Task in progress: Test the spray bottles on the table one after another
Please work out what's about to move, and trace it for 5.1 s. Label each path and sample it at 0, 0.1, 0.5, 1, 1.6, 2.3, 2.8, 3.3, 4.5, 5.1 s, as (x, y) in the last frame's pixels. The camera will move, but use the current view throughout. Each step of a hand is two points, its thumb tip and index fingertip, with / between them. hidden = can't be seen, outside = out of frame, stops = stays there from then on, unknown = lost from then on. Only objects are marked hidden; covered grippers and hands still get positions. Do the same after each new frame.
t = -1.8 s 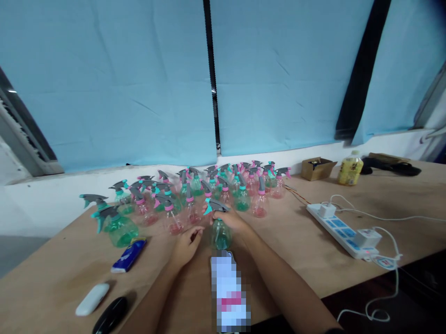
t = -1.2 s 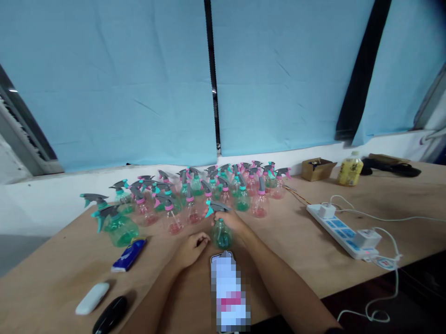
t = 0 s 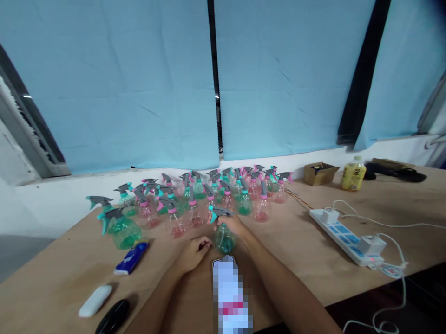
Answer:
green spray bottle with grey and teal head: (224, 234) (224, 234) (224, 232) (216, 230) (178, 243) (154, 250) (149, 251) stops
pink spray bottle with grey and pink head: (175, 222) (175, 222) (175, 222) (175, 222) (175, 222) (175, 222) (175, 222) (193, 228) (223, 233) (223, 233)
left hand: (210, 244)/(214, 247) (211, 244)/(214, 247) (211, 244)/(214, 248) (207, 241)/(210, 241) (213, 248)/(218, 243) (184, 228)/(180, 220) (186, 223)/(163, 216) (204, 233)/(186, 222) (210, 234)/(210, 239) (211, 235)/(211, 241)
right hand: (217, 220)/(209, 216) (218, 219)/(210, 216) (217, 218)/(212, 217) (215, 217)/(213, 210) (198, 246)/(190, 232) (207, 227)/(202, 228) (207, 227)/(202, 229) (207, 225)/(204, 219) (217, 225)/(211, 222) (215, 224)/(214, 222)

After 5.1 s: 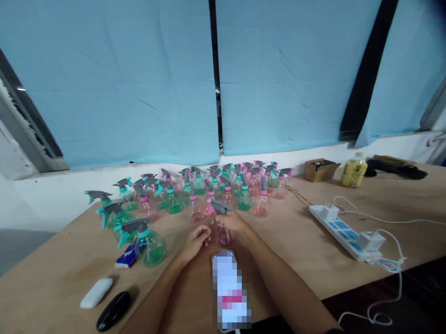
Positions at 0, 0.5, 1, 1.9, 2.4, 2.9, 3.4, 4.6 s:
pink spray bottle with grey and pink head: (222, 228) (222, 228) (222, 228) (200, 224) (188, 221) (172, 223) (167, 222) (167, 222)
pink spray bottle with grey and pink head: (195, 207) (195, 207) (195, 207) (195, 207) (195, 207) (195, 207) (194, 209) (223, 222)
left hand: (210, 230)/(210, 235) (211, 231)/(210, 236) (210, 231)/(210, 236) (214, 238)/(214, 239) (210, 234)/(211, 231) (198, 224)/(196, 221) (201, 218)/(188, 206) (212, 228)/(215, 220)

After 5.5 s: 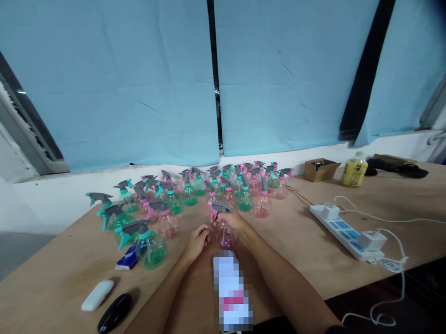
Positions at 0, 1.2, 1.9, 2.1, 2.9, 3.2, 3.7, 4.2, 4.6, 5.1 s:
pink spray bottle with grey and pink head: (225, 229) (224, 229) (212, 219) (205, 218) (194, 209) stops
pink spray bottle with grey and pink head: (212, 199) (212, 199) (212, 199) (212, 199) (212, 199) (208, 204) (215, 209) (224, 218) (220, 224) (220, 224)
left hand: (210, 228)/(212, 233) (210, 230)/(211, 238) (205, 228)/(208, 230) (203, 227)/(207, 226) (201, 226)/(197, 217) (202, 226)/(201, 219) (203, 226)/(202, 222) (203, 228)/(204, 223) (204, 227)/(206, 226) (206, 228)/(208, 229)
right hand: (217, 218)/(212, 216) (216, 217)/(210, 214) (215, 214)/(212, 207) (211, 215)/(209, 207) (213, 210)/(220, 197) (211, 211)/(217, 196) (212, 209)/(217, 202) (218, 207)/(216, 206) (216, 214)/(210, 210) (216, 213)/(210, 211)

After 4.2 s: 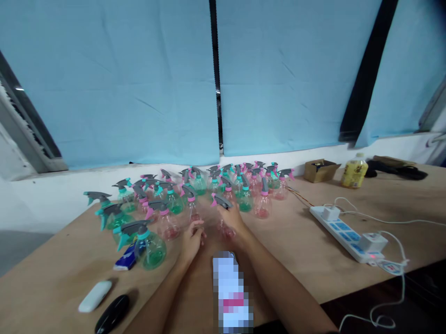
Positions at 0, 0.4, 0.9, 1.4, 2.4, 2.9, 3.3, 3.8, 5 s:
pink spray bottle with grey and pink head: (226, 220) (224, 226) (223, 226) (223, 226) (224, 217) (218, 212) (215, 209) (210, 204) (209, 201)
left hand: (203, 228)/(204, 223) (204, 228)/(205, 226) (205, 229)/(208, 229) stops
right hand: (218, 207)/(216, 206) (216, 214)/(210, 210) (216, 213)/(210, 211) (216, 214)/(213, 214) (219, 208)/(220, 197) (215, 210)/(225, 199) (213, 216)/(220, 200) (218, 216)/(219, 203) (224, 204)/(234, 190)

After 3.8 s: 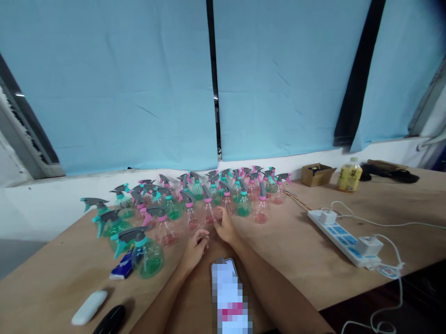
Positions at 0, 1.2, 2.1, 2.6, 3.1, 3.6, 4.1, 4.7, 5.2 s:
pink spray bottle with grey and pink head: (227, 201) (226, 204) (227, 221) (223, 234) (222, 236) (223, 235) (223, 236) (223, 236) (223, 226)
right hand: (217, 222)/(217, 208) (223, 209)/(233, 195) (224, 208)/(223, 209) (216, 219)/(212, 218) (214, 222)/(210, 223) (216, 223)/(213, 221) (215, 223)/(212, 223) (215, 224)/(211, 224) (216, 214)/(215, 206)

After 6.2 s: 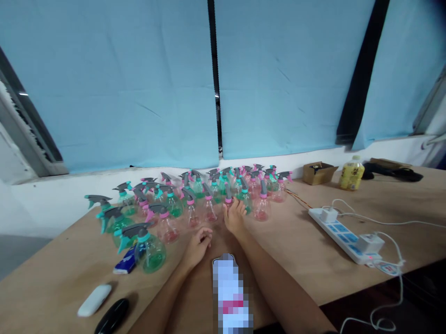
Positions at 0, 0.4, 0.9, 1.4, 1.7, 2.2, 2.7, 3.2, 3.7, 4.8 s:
pink spray bottle with grey and pink head: (229, 208) (229, 206) (229, 202) (228, 197) stops
green spray bottle with grey and teal head: (245, 199) (245, 199) (245, 199) (245, 199) (245, 199) (245, 199) (243, 203) (232, 221) (230, 223) (230, 225)
right hand: (226, 205)/(233, 198) (226, 210)/(232, 198) (228, 208)/(232, 195) (231, 212)/(231, 202) (238, 208)/(241, 195) (236, 209)/(239, 196) (237, 205)/(239, 203) (228, 208)/(228, 200) (225, 211)/(221, 211) (226, 213)/(219, 209)

